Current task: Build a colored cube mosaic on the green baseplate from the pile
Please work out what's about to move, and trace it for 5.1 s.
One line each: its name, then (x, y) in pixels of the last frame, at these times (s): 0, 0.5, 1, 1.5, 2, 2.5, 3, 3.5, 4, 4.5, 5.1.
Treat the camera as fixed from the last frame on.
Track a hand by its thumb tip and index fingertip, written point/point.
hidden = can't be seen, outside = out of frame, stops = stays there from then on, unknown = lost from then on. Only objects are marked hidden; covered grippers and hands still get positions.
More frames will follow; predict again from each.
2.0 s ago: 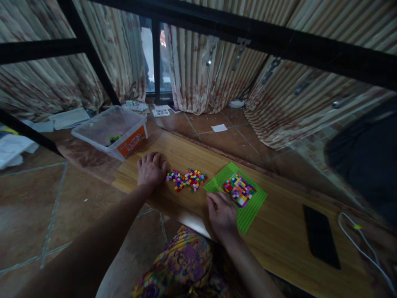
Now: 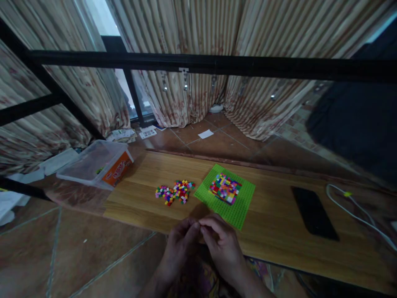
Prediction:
small orange cube: (200, 225) (221, 238) (226, 190) (225, 190) (225, 190) hidden hidden hidden hidden hidden hidden
small dark green cube: hidden hidden hidden hidden hidden hidden hidden (214, 212) (226, 197) (221, 189) (221, 191)
left hand: (200, 226)/(201, 233) (222, 237)/(218, 247) (212, 229)/(208, 234) (208, 227)/(206, 234) (209, 227)/(206, 233) (209, 227)/(206, 234) (207, 222)/(207, 232) (215, 211)/(215, 219) (213, 206)/(216, 212) (219, 211)/(216, 198) (215, 211)/(216, 203)
right hand: (203, 227)/(196, 226) (223, 237)/(220, 240) (228, 191)/(225, 190) (226, 190)/(225, 192) (226, 190)/(223, 193) (227, 189)/(223, 190) (229, 190)/(225, 189) (219, 217)/(214, 210) (228, 201)/(224, 197) (224, 191)/(221, 188) (226, 195)/(222, 191)

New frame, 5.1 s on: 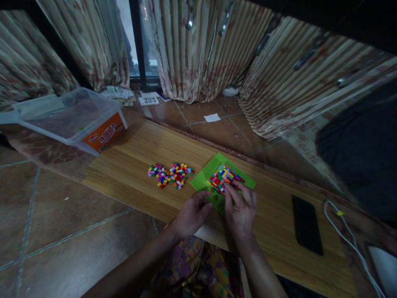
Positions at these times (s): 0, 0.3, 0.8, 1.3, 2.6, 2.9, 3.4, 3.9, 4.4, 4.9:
small pale blue cube: hidden hidden hidden hidden (189, 172) (187, 173) (229, 195) (227, 184) (226, 181) (225, 180)
left hand: (212, 205)/(214, 196) (212, 206)/(214, 197) (212, 207)/(214, 197) (212, 207)/(214, 198) (182, 205)/(183, 199) (183, 204)/(185, 201) stops
right hand: (228, 191)/(224, 186) (228, 191)/(223, 185) (228, 191)/(224, 184) (227, 193)/(223, 183) (191, 174)/(187, 174) (189, 178)/(184, 177) (231, 199)/(227, 194) (229, 188)/(224, 185) (229, 185)/(225, 183) (228, 186)/(224, 182)

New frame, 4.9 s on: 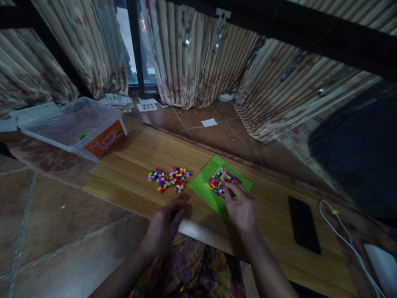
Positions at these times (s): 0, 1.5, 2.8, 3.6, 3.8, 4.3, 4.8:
small colored cube: hidden (188, 172) (222, 183) (224, 184) (222, 185) hidden hidden
left hand: (184, 210)/(187, 205) (159, 199)/(163, 195) (162, 199)/(162, 193) (162, 199)/(163, 193) (162, 200)/(163, 193) (161, 200)/(163, 194) (155, 174)/(157, 169)
right hand: (226, 188)/(222, 184) (195, 174)/(188, 175) (226, 188)/(219, 186) (226, 190)/(223, 187) (226, 193)/(221, 187) (225, 195)/(219, 188) (227, 196)/(223, 186)

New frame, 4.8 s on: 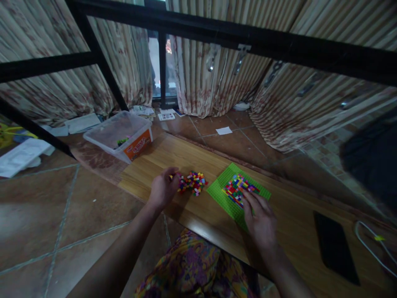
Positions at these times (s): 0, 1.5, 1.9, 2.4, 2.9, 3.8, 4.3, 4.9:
small green cube: hidden hidden (211, 199) (242, 195) (242, 194) hidden hidden hidden
left hand: (178, 176)/(179, 171) (192, 185)/(193, 175) (192, 183)/(192, 174) (193, 182)/(191, 175) (192, 182)/(192, 175) (177, 173)/(180, 167) stops
right hand: (245, 201)/(240, 191) (195, 175)/(192, 176) (212, 200)/(211, 199) (246, 198)/(240, 195) (243, 195)/(240, 196) (232, 199)/(226, 197) (205, 182)/(203, 180) (201, 181)/(199, 179)

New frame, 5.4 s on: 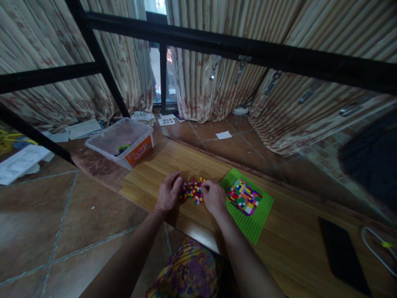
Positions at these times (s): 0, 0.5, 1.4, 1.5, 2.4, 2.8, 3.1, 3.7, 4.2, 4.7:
small turquoise cube: hidden hidden (204, 190) (204, 190) (233, 215) (242, 203) (241, 202) (240, 199) hidden hidden
right hand: (203, 187)/(200, 188) (205, 192)/(199, 186) (205, 193)/(200, 189) (204, 193)/(201, 190) (235, 218)/(230, 214) (245, 205)/(243, 204) (244, 203)/(243, 203) (243, 204)/(238, 204) (265, 199)/(258, 195) (270, 223)/(266, 216)

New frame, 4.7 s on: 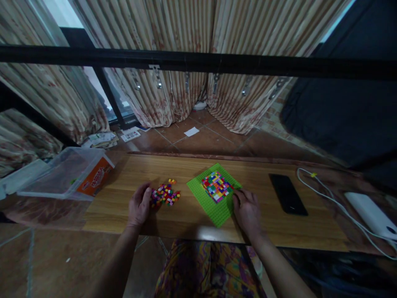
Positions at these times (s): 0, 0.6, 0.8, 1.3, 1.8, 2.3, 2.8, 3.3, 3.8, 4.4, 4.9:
small red cube: hidden hidden (175, 197) (174, 197) (175, 196) (204, 202) (223, 186) (222, 188) stops
left hand: (150, 189)/(151, 185) (145, 192)/(150, 185) (141, 191)/(146, 184) (136, 190)/(140, 183) (138, 188)/(141, 183) (140, 187)/(143, 183) (142, 187)/(144, 182) (142, 189)/(144, 183) (144, 188)/(144, 183) (146, 188)/(145, 183) (148, 189)/(146, 183)
right hand: (235, 196)/(233, 192) (237, 208)/(236, 201) (206, 214)/(201, 209) (179, 198)/(173, 199) (178, 198)/(174, 199) (209, 204)/(202, 202) (225, 186)/(222, 190) (226, 188)/(223, 188) (223, 189)/(222, 190) stops

